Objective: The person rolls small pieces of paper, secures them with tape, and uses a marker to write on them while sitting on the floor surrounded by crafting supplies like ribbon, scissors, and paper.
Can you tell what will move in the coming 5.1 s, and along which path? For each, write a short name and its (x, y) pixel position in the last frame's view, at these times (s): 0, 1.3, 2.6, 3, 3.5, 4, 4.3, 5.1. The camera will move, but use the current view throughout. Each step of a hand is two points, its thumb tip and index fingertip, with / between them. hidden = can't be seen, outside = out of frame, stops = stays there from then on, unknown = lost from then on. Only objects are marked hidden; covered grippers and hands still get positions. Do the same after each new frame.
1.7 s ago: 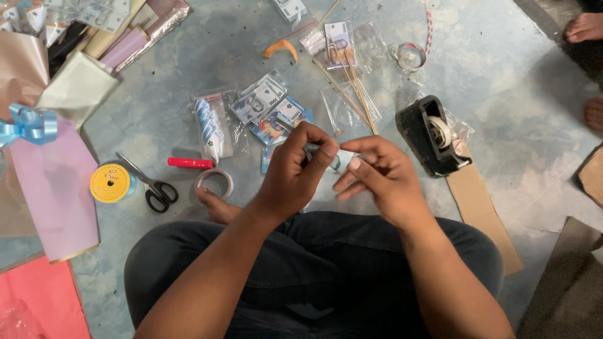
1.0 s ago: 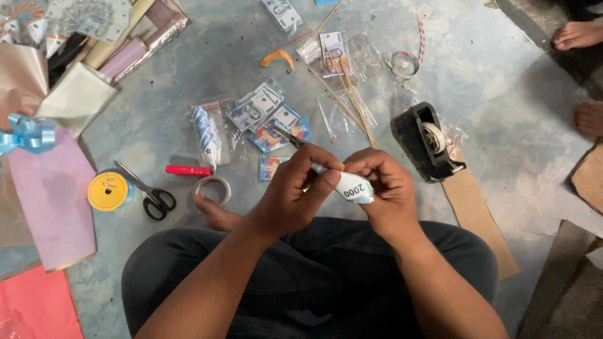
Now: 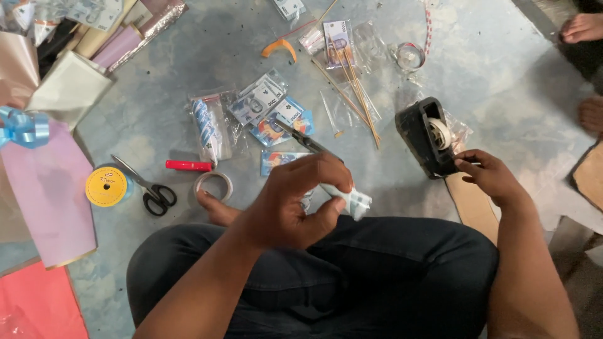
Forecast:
pale blue 2000 banknote in clear sleeve: (349, 200) (356, 219) (357, 218) (358, 213) (338, 174) (336, 168) (342, 160) (330, 139)
left hand: (339, 197)/(346, 193) (342, 221)/(352, 218) (346, 220)/(351, 217) (343, 220)/(349, 221) (331, 186)/(323, 174) (328, 177)/(332, 158) (333, 176)/(335, 147) (325, 157)/(320, 138)
right hand: (457, 161)/(455, 159) (456, 174)/(441, 170) (369, 209)/(362, 201) (366, 206)/(365, 192) (358, 176)/(345, 167) (342, 176)/(342, 160) (329, 169)/(340, 157) (349, 126)/(381, 97)

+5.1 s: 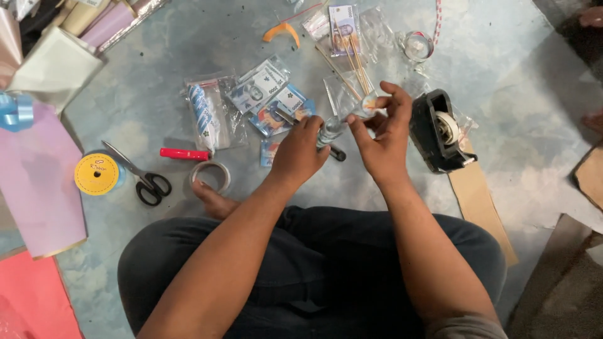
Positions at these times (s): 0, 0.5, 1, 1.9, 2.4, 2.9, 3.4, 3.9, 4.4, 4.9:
pale blue 2000 banknote in clear sleeve: (332, 129) (328, 129) (312, 136) hidden hidden hidden hidden hidden hidden hidden
stack of nested banknote cones: hidden hidden (308, 150) (303, 177) (303, 177) (303, 177) (303, 177) (303, 177) (303, 177) hidden
pale blue 2000 banknote in clear sleeve: hidden hidden (256, 87) (264, 87) (294, 113) (365, 143) (351, 147) (360, 160) (350, 137) (362, 144)
left hand: (326, 148)/(322, 128) (326, 141)/(316, 125) (317, 167)/(301, 136) (252, 120)/(245, 108) (262, 100)/(267, 91) (335, 147)/(320, 102) (339, 132)/(337, 129) (336, 127)/(339, 117) (335, 124)/(332, 108) (333, 125)/(340, 118)
right hand: (353, 116)/(388, 85) (328, 142)/(336, 107) (328, 142)/(327, 123) (344, 135)/(341, 120) (354, 132)/(356, 113) (350, 133)/(353, 127) (352, 127)/(360, 114) (367, 135)/(357, 139) (352, 137)/(363, 121) (366, 136)/(364, 145)

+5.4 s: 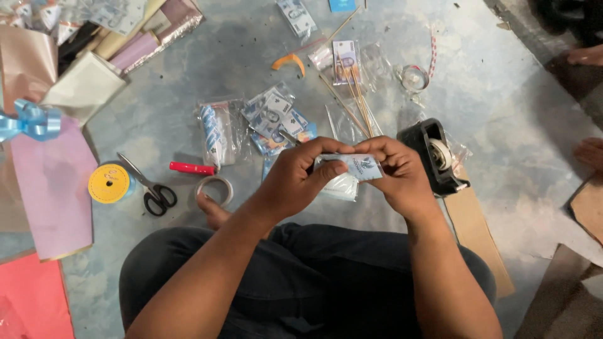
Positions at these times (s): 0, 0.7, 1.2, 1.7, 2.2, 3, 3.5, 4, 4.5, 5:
pale blue 2000 banknote in clear sleeve: (347, 172) (349, 176) (350, 174) (351, 173) (350, 174) (347, 163) (347, 173) (347, 170) (335, 198) (362, 191)
left hand: (345, 163)/(349, 149) (343, 162)/(347, 161) (343, 166)/(345, 156) (341, 164)/(342, 155) (343, 163)/(342, 157) (338, 165)/(333, 152) (334, 156)/(339, 157) (333, 162)/(335, 154) (338, 208)/(342, 193) (348, 198)/(349, 192)
right hand: (354, 171)/(355, 149) (362, 163)/(353, 156) (359, 168)/(356, 156) (360, 168)/(352, 154) (348, 178)/(346, 161) (361, 167)/(347, 159) (351, 172)/(348, 161) (351, 185)/(351, 151) (370, 207)/(345, 209) (349, 200)/(363, 176)

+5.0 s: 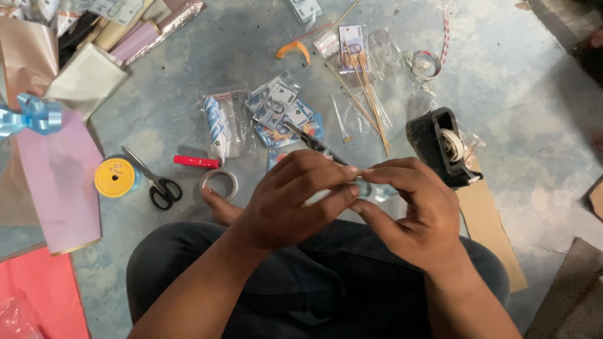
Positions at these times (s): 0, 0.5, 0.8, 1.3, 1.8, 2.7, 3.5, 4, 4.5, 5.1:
pale blue 2000 banknote in clear sleeve: (369, 190) (369, 189) (365, 191) (361, 179) (359, 170) (355, 168) (360, 179) (357, 173) (344, 164) (350, 198)
left hand: (354, 198)/(355, 191) (350, 184)/(358, 179) (347, 185)/(352, 178) (346, 178)/(352, 170) (344, 170)/(349, 167) (342, 165)/(341, 164) (329, 167)/(337, 160) (326, 160)/(332, 154) (320, 155)/(324, 143) (335, 182)/(334, 178)
right hand: (356, 200)/(370, 175) (353, 200)/(375, 178) (352, 201)/(368, 184) (357, 188)/(361, 175) (355, 182)/(356, 172) (465, 173)/(473, 170) (474, 188)/(470, 190) (460, 128)/(474, 116) (512, 9)/outside (348, 191)/(324, 169)

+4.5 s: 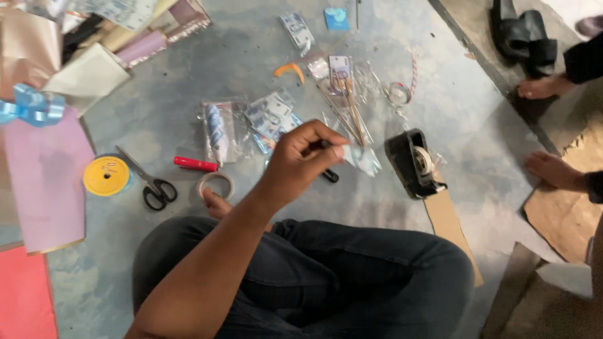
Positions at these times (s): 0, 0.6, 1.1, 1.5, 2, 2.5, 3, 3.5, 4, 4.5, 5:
stack of nested banknote cones: hidden hidden hidden (316, 176) (311, 181) (309, 184) (316, 179) (327, 181) (328, 182) (315, 179) (340, 195)
pale blue 2000 banknote in clear sleeve: (359, 158) (368, 182) (366, 183) (358, 177) (342, 181) (362, 164) (341, 160) (329, 174) hidden hidden hidden
left hand: (341, 150)/(343, 141) (353, 171)/(352, 168) (353, 179)/(353, 172) (352, 177)/(352, 171) (336, 193)/(339, 174) (316, 181)/(313, 157) (300, 192)/(305, 173) (305, 188)/(316, 167) (306, 192)/(314, 173) (276, 143)/(272, 127) (267, 117)/(267, 111)
right hand: (488, 53)/(454, 36) (371, 174)/(349, 158) (372, 170)/(360, 164) (370, 221)/(378, 176) (346, 187)/(348, 174) (352, 164)/(353, 152) (351, 165)/(350, 155) (323, 190)/(328, 151) (325, 191)/(328, 172) (320, 188)/(332, 182) (333, 168)/(342, 154)

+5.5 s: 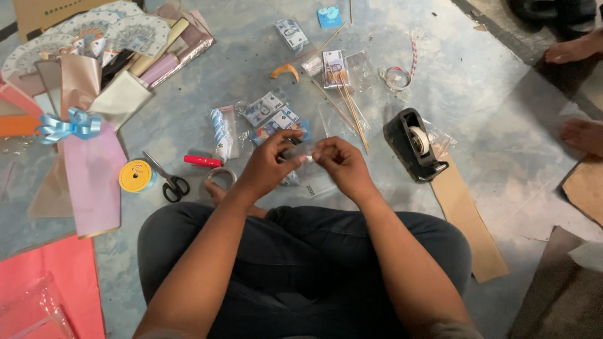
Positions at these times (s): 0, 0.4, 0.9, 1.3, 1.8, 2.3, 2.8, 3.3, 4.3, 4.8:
pale blue 2000 banknote in clear sleeve: (316, 174) (307, 162) (296, 142) (294, 133) (301, 126) (297, 122) (300, 125) (305, 122) (303, 123) (306, 127)
left hand: (304, 159)/(303, 133) (307, 147)/(311, 144) (307, 124)/(319, 135) (308, 128)/(311, 123) (310, 132)/(312, 119) (308, 124)/(305, 111) (307, 125)/(314, 123) (309, 125)/(314, 122) (307, 127)/(313, 119) (310, 130)/(318, 126)
right hand: (314, 157)/(316, 148) (323, 147)/(325, 134) (332, 139)/(326, 140) (355, 124)/(363, 113) (441, 133)/(415, 63) (322, 137)/(330, 127) (332, 130)/(331, 128) (327, 151)/(334, 110) (323, 142)/(329, 140) (324, 155)/(328, 127)

